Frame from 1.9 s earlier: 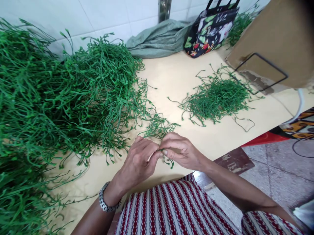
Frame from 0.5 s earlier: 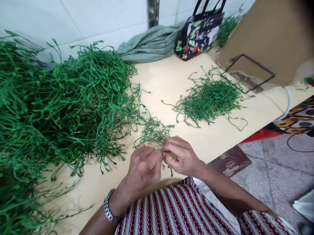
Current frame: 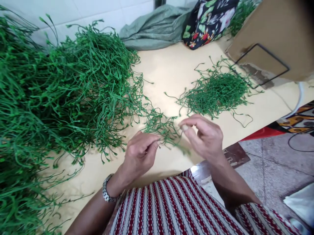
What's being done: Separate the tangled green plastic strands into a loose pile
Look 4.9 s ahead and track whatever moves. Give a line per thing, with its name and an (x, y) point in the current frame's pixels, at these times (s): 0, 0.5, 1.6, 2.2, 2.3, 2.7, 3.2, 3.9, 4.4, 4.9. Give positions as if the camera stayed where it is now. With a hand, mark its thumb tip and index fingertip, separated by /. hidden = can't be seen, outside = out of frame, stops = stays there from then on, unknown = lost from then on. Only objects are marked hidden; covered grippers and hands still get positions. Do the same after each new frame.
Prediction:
few green plastic strands: (162, 142) (157, 145) (155, 148) (160, 150) (161, 150) (159, 149) (165, 153) (154, 149) (159, 157) hidden
left hand: (159, 146)/(163, 150) (154, 147)/(157, 149) (154, 148)/(158, 155) (159, 152)/(163, 153) (158, 151)/(162, 154) (154, 148)/(156, 156) (156, 152)/(159, 161) (152, 151)/(154, 148) (144, 164)/(148, 173) (150, 175)/(159, 161)
right hand: (188, 125)/(184, 125) (215, 96)/(214, 90) (159, 156)/(157, 148) (162, 151)/(163, 149) (162, 150)/(163, 148) (164, 149)/(162, 151) (178, 152)/(175, 155) (153, 155)/(148, 149) (164, 160)/(171, 169) (204, 104)/(203, 98)

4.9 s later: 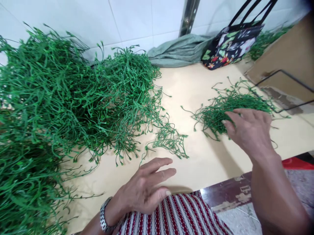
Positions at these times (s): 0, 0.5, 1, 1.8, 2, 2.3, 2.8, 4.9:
small tangled bunch of green plastic strands: (168, 139) (177, 143) (174, 160) (174, 164) (176, 163) (177, 162) (179, 165) (177, 162)
left hand: (166, 185)/(176, 172) (174, 143)/(178, 144) (177, 150)/(179, 153) (176, 157)/(178, 160) (176, 157)/(180, 161) (174, 160)/(182, 162) (175, 163)/(180, 169) (184, 156)/(178, 168)
right hand: (223, 121)/(223, 114) (183, 145)/(183, 145) (182, 155)/(181, 149) (181, 158)/(182, 160) (182, 159)/(183, 161) (182, 168)/(185, 164) (183, 166)/(193, 170) (181, 163)/(184, 164)

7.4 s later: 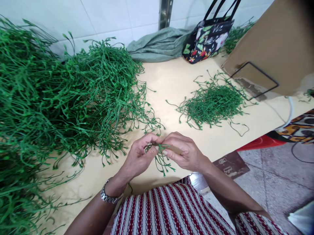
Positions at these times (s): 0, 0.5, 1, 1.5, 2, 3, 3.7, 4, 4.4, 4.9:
small tangled bunch of green plastic strands: (160, 155) (159, 155) (155, 168) (152, 166) (156, 154) (159, 153) (161, 156) (160, 155) (161, 165) (162, 169)
left hand: (158, 147)/(162, 147) (159, 148)/(160, 153) (164, 158)/(158, 169) (161, 155)/(163, 158) (157, 150)/(154, 150) (159, 146)/(160, 148) (158, 150)/(160, 152) (159, 149)/(159, 158) (165, 157)/(159, 166) (167, 156)/(163, 163)
right hand: (163, 151)/(163, 150) (163, 152)/(161, 151) (165, 159)/(171, 165) (177, 156)/(173, 162) (197, 116)/(196, 106) (162, 150)/(162, 150) (164, 151)/(165, 153) (164, 149)/(164, 151) (164, 160)/(169, 164) (168, 158)/(168, 160)

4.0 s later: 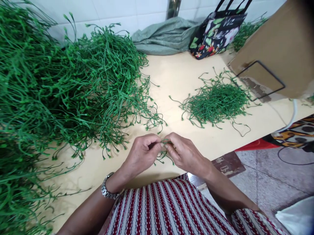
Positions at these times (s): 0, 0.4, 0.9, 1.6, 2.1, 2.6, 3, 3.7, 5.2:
small tangled bunch of green plastic strands: (162, 150) (163, 161) (165, 164) (161, 145) (163, 149) (160, 148) (159, 154) hidden (148, 159)
left hand: (162, 144)/(161, 153) (168, 153)/(161, 161) (171, 152)/(166, 159) (160, 140)/(160, 137) (155, 142)/(161, 144) (158, 145)/(163, 143) (158, 149)/(154, 159) unknown
right hand: (166, 145)/(166, 147) (166, 156)/(171, 160) (171, 153)/(170, 156) (197, 113)/(196, 106) (163, 150)/(162, 149) (162, 146)/(162, 148) (163, 152)/(165, 155) (205, 112)/(205, 120) (173, 146)/(176, 152)

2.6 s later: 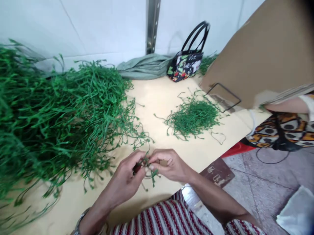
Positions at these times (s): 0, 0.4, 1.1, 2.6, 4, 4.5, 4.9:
small tangled bunch of green plastic strands: (148, 168) (148, 175) hidden (135, 183) (142, 168) (139, 167) (146, 173)
left hand: (146, 165)/(150, 163) (146, 170)/(143, 181) unknown
right hand: (149, 166)/(150, 168) (151, 172)/(154, 175) (184, 130)/(185, 136) (159, 166)/(163, 171) (148, 168)/(146, 168) (147, 170)/(144, 166) (149, 172)/(149, 177)

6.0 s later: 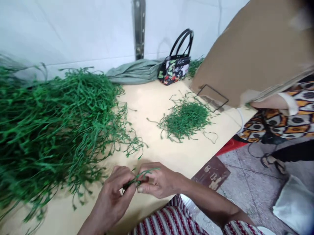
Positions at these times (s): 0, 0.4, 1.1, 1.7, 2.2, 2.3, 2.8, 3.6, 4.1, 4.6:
small tangled bunch of green plastic strands: (137, 180) (143, 176) (139, 185) (133, 176) (141, 179) (139, 183) (134, 194) (125, 200) (129, 188) (131, 178)
green plastic strand: hidden hidden hidden hidden hidden hidden hidden (151, 172) (183, 123) hidden
left hand: (136, 178)/(135, 189) (138, 179)/(142, 185) (140, 185)/(140, 194) (136, 174)/(134, 180) (134, 179)/(135, 189) (136, 180)/(134, 190) (144, 181)/(135, 192) (131, 173)/(129, 180) (129, 171)/(131, 176) (136, 166)/(136, 165)
right hand: (138, 187)/(141, 184) (142, 181)/(147, 182) (155, 169)/(160, 174) (141, 173)/(140, 168) (140, 181)/(143, 182) (141, 181)/(143, 181) (141, 184)/(149, 187) (149, 169)/(148, 174) (181, 122)/(179, 120) (140, 173)/(138, 171)

